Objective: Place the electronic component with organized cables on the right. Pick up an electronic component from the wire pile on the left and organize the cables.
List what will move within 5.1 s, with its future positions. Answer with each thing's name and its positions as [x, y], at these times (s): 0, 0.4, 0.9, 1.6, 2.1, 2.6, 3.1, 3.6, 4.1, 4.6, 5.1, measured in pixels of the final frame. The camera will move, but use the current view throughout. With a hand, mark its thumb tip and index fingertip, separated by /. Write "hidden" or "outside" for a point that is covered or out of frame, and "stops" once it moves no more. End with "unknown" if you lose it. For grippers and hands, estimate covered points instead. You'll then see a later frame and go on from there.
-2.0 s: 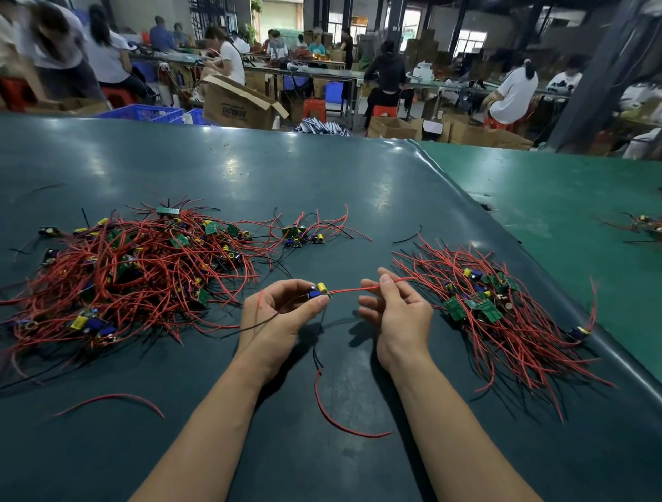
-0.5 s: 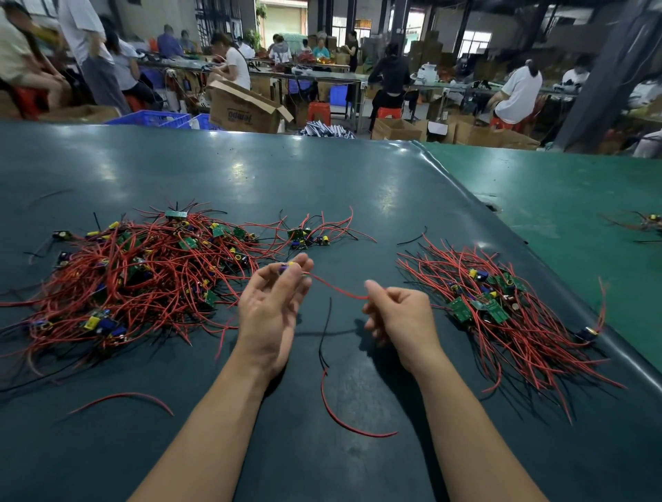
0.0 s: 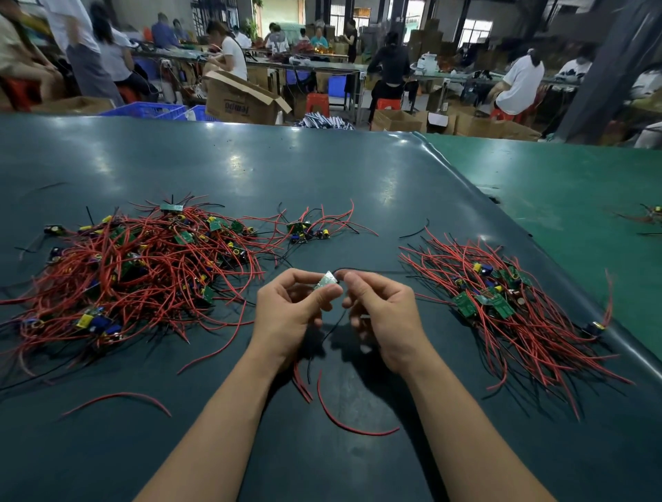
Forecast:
small circuit board with red and black wires: [327, 282] [336, 279] [347, 280] [401, 259] [430, 243] [479, 273] stops
small circuit board with red and black wires: hidden hidden hidden hidden hidden hidden [209, 292] [330, 264] [356, 277] [337, 290] [336, 294]
left hand: [341, 290]/[326, 282] [336, 292]/[337, 269] [334, 294]/[334, 273] [304, 284]/[308, 277] [297, 284]/[302, 283] [304, 291]/[305, 286] [252, 289]/[245, 293] [349, 306]/[348, 309] [351, 304]/[348, 317] [327, 289]/[327, 292] [328, 290]/[324, 304]
right hand: [345, 276]/[335, 275] [340, 279]/[335, 290] [353, 273]/[347, 284] [403, 254]/[400, 261] [422, 249]/[434, 234] [417, 265]/[405, 279] [393, 272]/[387, 277] [332, 292]/[334, 269] [361, 266]/[362, 259] [343, 280]/[344, 286] [349, 273]/[348, 279]

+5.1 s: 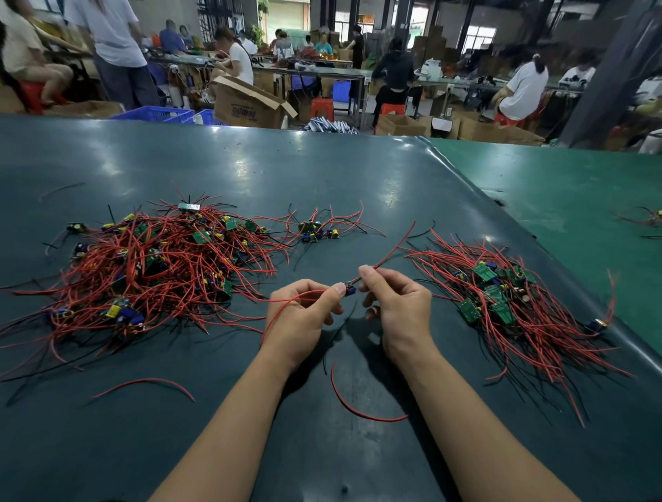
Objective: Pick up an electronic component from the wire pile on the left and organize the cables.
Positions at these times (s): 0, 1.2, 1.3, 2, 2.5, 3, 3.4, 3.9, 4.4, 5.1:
small circuit board with red and black wires: [349, 289] [353, 297] [355, 299] [353, 298] [354, 295] [355, 300] [349, 295] [359, 306] [357, 294] [340, 284]
left hand: [341, 286]/[337, 299] [346, 292]/[345, 301] [347, 293]/[346, 303] [345, 294]/[344, 303] [347, 299]/[344, 300] [348, 300]/[344, 304] [343, 295]/[341, 301] [353, 304]/[350, 308] [350, 295]/[347, 297] [331, 284]/[330, 289]
right hand: [361, 269]/[360, 275] [397, 261]/[390, 257] [400, 262]/[395, 259] [417, 261]/[406, 259] [366, 279]/[355, 285] [389, 265]/[375, 270] [404, 262]/[394, 260] [420, 263]/[408, 263] [376, 274]/[373, 277] [432, 273]/[431, 263]

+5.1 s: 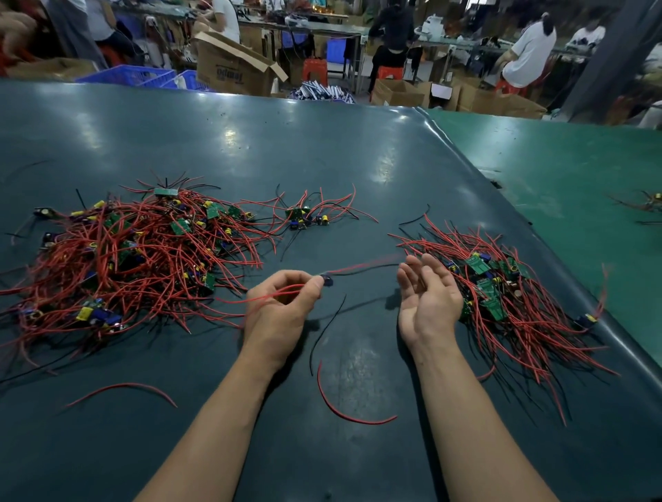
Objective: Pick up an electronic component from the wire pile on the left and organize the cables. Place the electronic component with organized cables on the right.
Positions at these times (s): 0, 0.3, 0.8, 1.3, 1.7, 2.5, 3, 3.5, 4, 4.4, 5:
small circuit board with red and black wires: [326, 281] [299, 275] [339, 284] [332, 284] [326, 285] [327, 291] [319, 277] [396, 256] [473, 268] hidden hidden
left hand: [317, 280]/[315, 286] [306, 275]/[291, 284] [326, 290]/[328, 276] [319, 286]/[323, 278] [323, 293]/[320, 276] [326, 297]/[322, 283] [317, 283]/[315, 266] [257, 255]/[252, 249] [244, 262]/[242, 260] [175, 217]/[166, 207] [204, 238]/[177, 225]
right hand: [422, 267]/[422, 257] [347, 281]/[342, 261] [344, 276]/[339, 271] [337, 275]/[330, 290] [379, 262]/[363, 267] [405, 266]/[392, 259] [350, 265]/[336, 282] [410, 250]/[399, 265] [389, 265]/[377, 274] [357, 275]/[350, 289] [353, 278]/[347, 293]

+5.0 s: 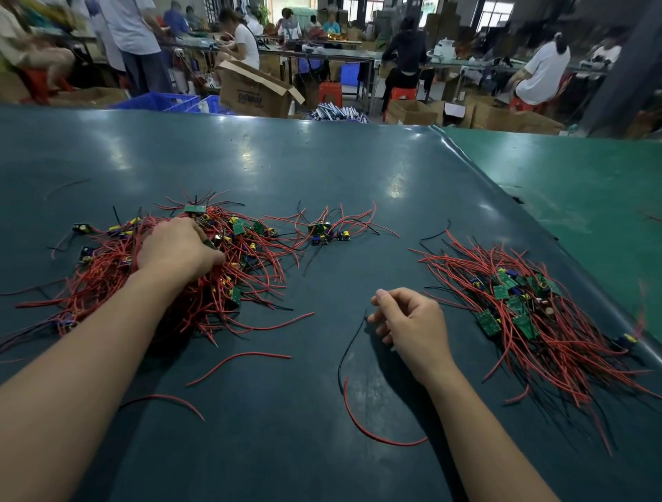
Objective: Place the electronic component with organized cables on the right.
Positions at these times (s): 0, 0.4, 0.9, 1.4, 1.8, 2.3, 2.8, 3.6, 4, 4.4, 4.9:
small circuit board with red and black wires: [212, 246] [187, 164] [364, 290] [351, 291] [344, 312] [357, 331] [351, 336] [335, 318] [347, 334] [317, 273] [350, 286]
left hand: [231, 253]/[206, 241] [208, 156]/[172, 154] [371, 310]/[356, 279] [353, 298]/[344, 274] [347, 293]/[352, 293] [363, 317]/[364, 327] [360, 317]/[363, 328] [347, 297]/[353, 306] [356, 314]/[359, 321] [305, 263]/[308, 270] [350, 292]/[343, 286]
right hand: [378, 293]/[373, 308] [376, 294]/[370, 309] [373, 284]/[359, 291] [365, 296]/[360, 285] [362, 294]/[355, 288] [363, 292]/[359, 303] [392, 271]/[386, 287] [403, 249]/[390, 263] [380, 265]/[373, 276] [337, 300]/[334, 278] [367, 267]/[360, 278]

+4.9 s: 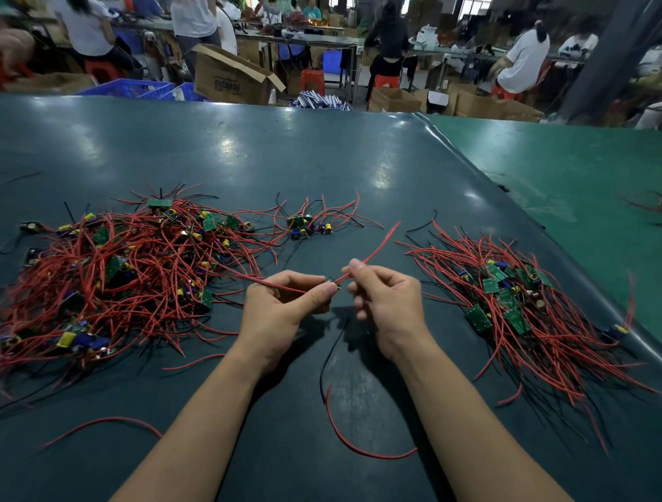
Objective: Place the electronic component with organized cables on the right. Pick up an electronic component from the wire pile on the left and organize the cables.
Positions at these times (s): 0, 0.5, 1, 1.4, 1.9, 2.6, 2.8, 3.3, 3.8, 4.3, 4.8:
small circuit board with red and black wires: [332, 284] [314, 270] [318, 281] [322, 273] [484, 280] hidden hidden hidden hidden hidden hidden
small circuit board with red and black wires: hidden hidden hidden hidden hidden hidden hidden hidden [208, 212] [232, 201] [348, 276]
left hand: [332, 290]/[324, 284] [313, 274]/[310, 269] [307, 266]/[312, 276] [259, 254]/[286, 269] [270, 257]/[277, 270] [193, 276]/[179, 267] [186, 257]/[183, 249] [254, 270]/[251, 267] [207, 231]/[203, 213] [232, 209]/[239, 184] [338, 281]/[350, 272]
right hand: [350, 263]/[343, 275] [429, 251]/[414, 258] [316, 293]/[322, 282] [331, 282]/[334, 284] [457, 268]/[446, 270] [343, 284]/[344, 288] [343, 284]/[344, 288] [344, 286]/[345, 291] [345, 286]/[345, 293] [347, 288]/[347, 293] [352, 269]/[348, 272]

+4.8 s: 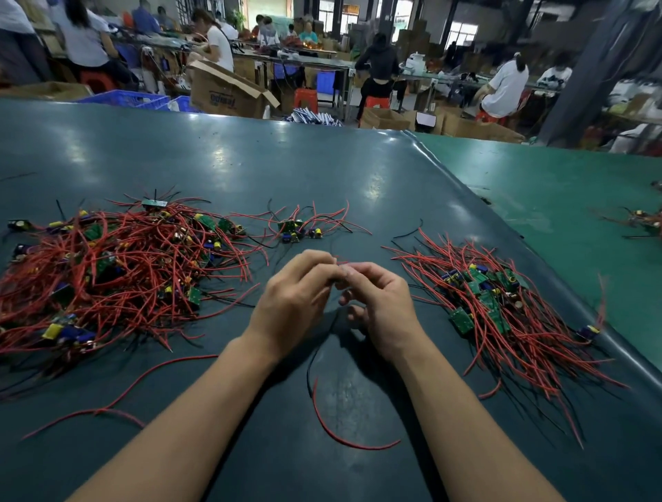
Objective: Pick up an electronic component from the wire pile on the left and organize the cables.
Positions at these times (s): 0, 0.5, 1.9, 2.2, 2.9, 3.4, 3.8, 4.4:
small circuit board with red and black wires: [336, 274] [333, 294] [314, 275] [320, 274] [326, 281] stops
left hand: [327, 279]/[338, 271] [324, 301]/[340, 297] [321, 281]/[310, 269] [312, 272]/[307, 265] [324, 281]/[318, 277] stops
right hand: [341, 268]/[336, 270] [328, 281]/[332, 276] [323, 281]/[342, 275] [328, 270]/[328, 267] [347, 258]/[343, 258] [370, 255]/[379, 249] [380, 252]/[385, 243] [399, 250]/[397, 243]

